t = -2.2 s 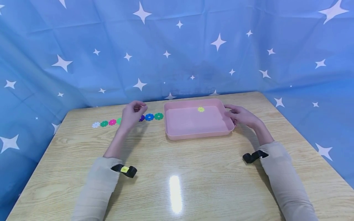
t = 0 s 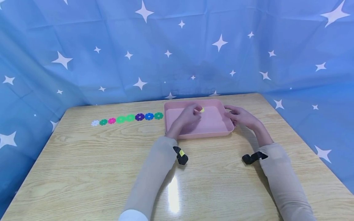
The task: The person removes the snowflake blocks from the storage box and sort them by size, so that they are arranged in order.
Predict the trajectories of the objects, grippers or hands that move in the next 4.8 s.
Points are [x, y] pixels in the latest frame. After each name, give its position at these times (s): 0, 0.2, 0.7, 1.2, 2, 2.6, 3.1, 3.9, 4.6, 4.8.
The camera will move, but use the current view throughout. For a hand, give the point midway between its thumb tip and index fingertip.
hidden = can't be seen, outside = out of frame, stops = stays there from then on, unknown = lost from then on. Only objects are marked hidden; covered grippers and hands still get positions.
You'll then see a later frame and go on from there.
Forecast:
small yellow snowflake block: [201, 110] [201, 110] [200, 114] [195, 114] [191, 113] [184, 109] [175, 106] [155, 105] [134, 109] [127, 111]
left hand: [205, 113] [206, 112] [205, 113] [202, 116] [198, 112] [191, 106] [182, 103] [160, 103] [139, 106] [132, 108]

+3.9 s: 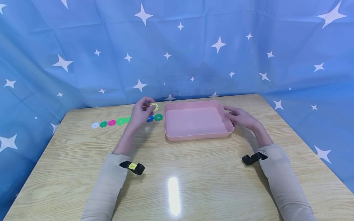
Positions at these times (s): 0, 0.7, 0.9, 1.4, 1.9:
small yellow snowflake block: [154, 107] [134, 111] [127, 113] [106, 117] [88, 125]
left hand: [159, 104] [139, 108] [132, 109] [111, 114] [91, 122]

